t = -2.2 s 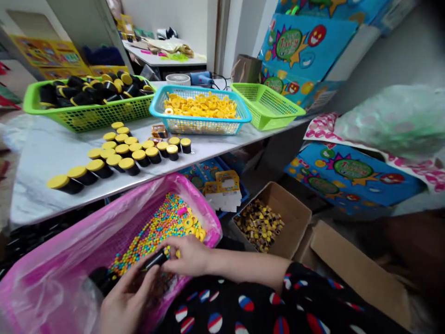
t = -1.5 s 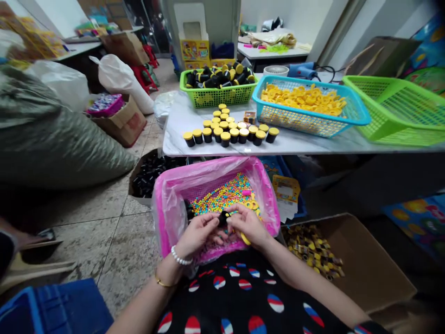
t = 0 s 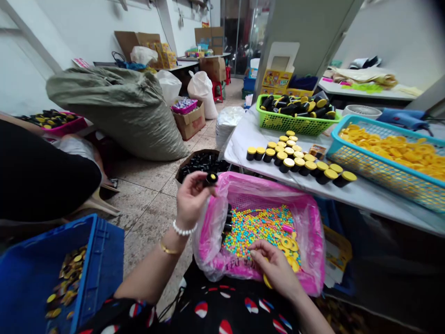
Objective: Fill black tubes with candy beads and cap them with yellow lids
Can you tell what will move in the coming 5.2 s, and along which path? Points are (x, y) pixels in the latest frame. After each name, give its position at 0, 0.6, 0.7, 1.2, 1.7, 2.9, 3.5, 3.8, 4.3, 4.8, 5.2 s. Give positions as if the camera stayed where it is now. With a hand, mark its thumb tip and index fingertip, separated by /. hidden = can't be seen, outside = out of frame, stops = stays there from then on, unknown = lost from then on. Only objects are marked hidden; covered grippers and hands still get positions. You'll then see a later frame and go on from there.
black plastic tube: (227, 227) (227, 227) (227, 227) (239, 231) (250, 235) (252, 241) (256, 242) (265, 232) (257, 240) (256, 247) (257, 242)
left hand: (215, 183)/(206, 173) (202, 195)/(203, 195) (213, 210)/(216, 207) (231, 229)/(234, 211) (240, 235)/(241, 225) (246, 239)/(249, 224) (258, 253)/(261, 233) (254, 249)/(257, 229) (258, 251)/(262, 235) (254, 251)/(263, 241) (262, 254)/(263, 240)
right hand: (251, 250)/(249, 252) (251, 250)/(249, 252) (250, 251)/(248, 253) (276, 239)/(273, 235) (259, 235)/(261, 230) (258, 249)/(249, 240) (262, 245)/(262, 237) (270, 238)/(266, 230) (264, 244)/(263, 238) (272, 247)/(271, 240) (268, 245)/(265, 234)

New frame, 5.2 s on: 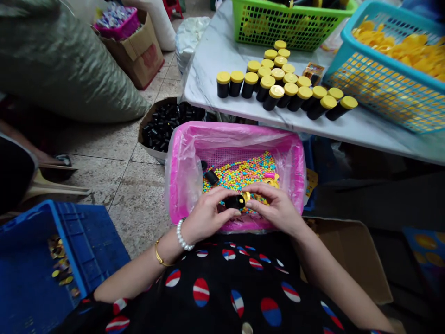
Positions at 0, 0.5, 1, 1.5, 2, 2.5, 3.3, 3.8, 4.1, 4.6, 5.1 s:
black plastic tube: (234, 201) (232, 204) (235, 206) (235, 209) (240, 224) (240, 224) (234, 220) (230, 217) (268, 180) (330, 119) (333, 113)
yellow plastic lid: (247, 197) (242, 202) (246, 204) (244, 209) (248, 225) (251, 216) (238, 211) (237, 212) (240, 213) (343, 115) (345, 103)
left hand: (240, 213)/(241, 198) (241, 215)/(243, 196) (242, 214)/(247, 197) (244, 218)/(248, 199) (253, 243)/(256, 216) (255, 233)/(263, 215) (247, 220)/(256, 209) (247, 228)/(253, 209) (248, 226)/(256, 212) (211, 186)/(212, 179) (206, 177)/(203, 169)
right hand: (247, 202)/(243, 191) (243, 208)/(240, 192) (245, 208)/(243, 194) (242, 209)/(239, 185) (246, 226)/(230, 207) (240, 221)/(236, 214) (238, 211)/(229, 206) (256, 211)/(239, 209) (233, 216)/(224, 211) (343, 113)/(336, 116) (368, 97)/(359, 113)

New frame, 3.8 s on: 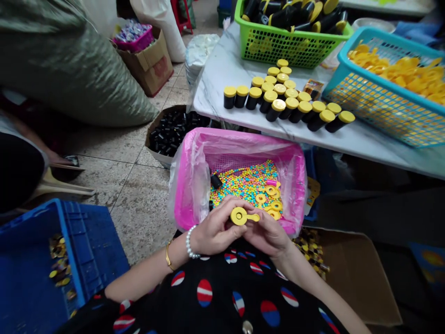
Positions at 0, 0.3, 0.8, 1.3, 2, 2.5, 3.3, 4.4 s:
black plastic tube: (232, 221) (268, 186) (327, 131) (331, 126) stops
black plastic tube: (216, 181) (216, 181) (216, 181) (212, 180) (222, 188) (228, 196) (236, 209) (240, 208)
yellow plastic lid: (238, 216) (242, 217) (339, 129) (342, 118) stops
left hand: (248, 231)/(255, 214) (249, 230)/(257, 217) (214, 191)/(216, 183) (210, 182)/(207, 174) (221, 195)/(226, 184) (223, 199)/(223, 183) (222, 205)/(233, 190) (234, 214)/(241, 198)
right hand: (257, 215)/(241, 213) (235, 219)/(226, 215) (339, 127)/(334, 129) (363, 113)/(356, 127) (260, 197)/(256, 191) (245, 197)/(236, 194) (240, 211)/(231, 206) (243, 213)/(241, 200)

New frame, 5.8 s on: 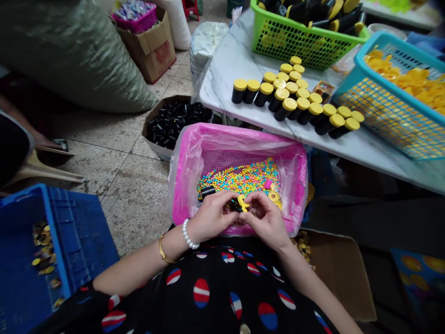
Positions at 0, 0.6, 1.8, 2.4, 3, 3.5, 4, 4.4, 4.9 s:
black plastic tube: (235, 205) (235, 205) (238, 212) (235, 212) (233, 216) (315, 163) (354, 136) stops
black plastic tube: (208, 192) (208, 192) (208, 192) (208, 192) (208, 192) (210, 191) (213, 190) (230, 202) (239, 198)
yellow plastic lid: (243, 202) (246, 205) (246, 210) (245, 213) (243, 215) (337, 160) (368, 128) stops
left hand: (239, 213)/(243, 201) (236, 211)/(244, 200) (241, 215)/(248, 204) (242, 217)/(253, 203) (244, 221)/(255, 209) (226, 198)/(229, 182) (215, 193)/(218, 186) (231, 212)/(234, 184) (222, 191)/(224, 177)
right hand: (242, 210)/(247, 202) (247, 206)/(248, 198) (243, 209)/(238, 211) (251, 216)/(240, 208) (240, 214)/(232, 210) (325, 168)/(329, 159) (352, 153)/(366, 144) (237, 206)/(232, 192) (241, 206)/(234, 193)

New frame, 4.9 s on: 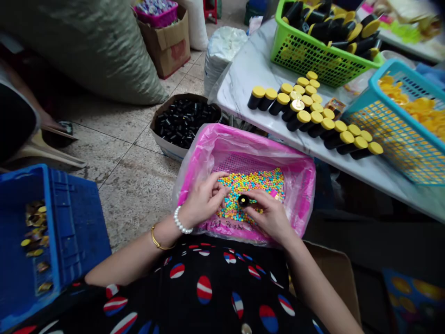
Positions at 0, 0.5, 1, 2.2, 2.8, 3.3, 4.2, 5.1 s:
black plastic tube: (245, 200) (242, 198) (247, 203) (242, 202) (243, 205) (241, 203) (239, 218) (246, 221)
yellow plastic lid: hidden hidden hidden hidden (266, 203) (265, 197) (250, 220) (255, 222)
left hand: (229, 192)/(232, 178) (230, 191)/(233, 184) (239, 202)/(242, 193) (243, 200)/(249, 199) (247, 217)/(253, 199) (248, 215)/(254, 198) (254, 234)/(261, 212) (256, 230)/(266, 213)
right hand: (246, 208)/(240, 195) (245, 205)/(235, 200) (248, 208)/(242, 197) (241, 208)/(241, 196) (266, 202)/(263, 196) (265, 199)/(261, 193) (250, 219)/(242, 212) (255, 217)/(242, 213)

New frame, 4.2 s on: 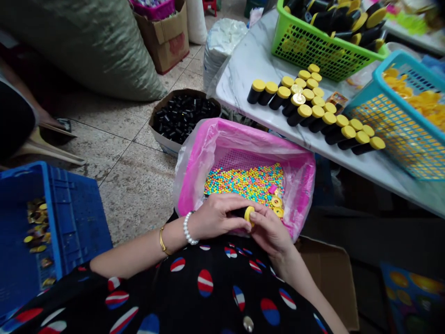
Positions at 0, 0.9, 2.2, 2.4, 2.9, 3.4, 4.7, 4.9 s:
black plastic tube: (238, 213) (245, 216) (245, 209) (245, 210) (246, 210) (246, 209) (248, 214) (248, 218)
yellow plastic lid: (249, 215) (255, 218) (254, 210) (254, 210) (259, 211) (253, 210) (256, 217) (257, 220)
left hand: (253, 229)/(261, 208) (256, 226)/(265, 208) (252, 219)/(258, 204) (251, 219)/(256, 203) (250, 218)/(257, 204) (246, 216)/(254, 204) (249, 218)/(260, 208) (251, 223)/(264, 211)
right hand: (250, 215)/(241, 208) (254, 213)/(241, 208) (254, 209)/(254, 209) (256, 208)/(255, 211) (251, 218)/(257, 204) (247, 219)/(253, 204) (253, 222)/(248, 198) (253, 223)/(241, 208)

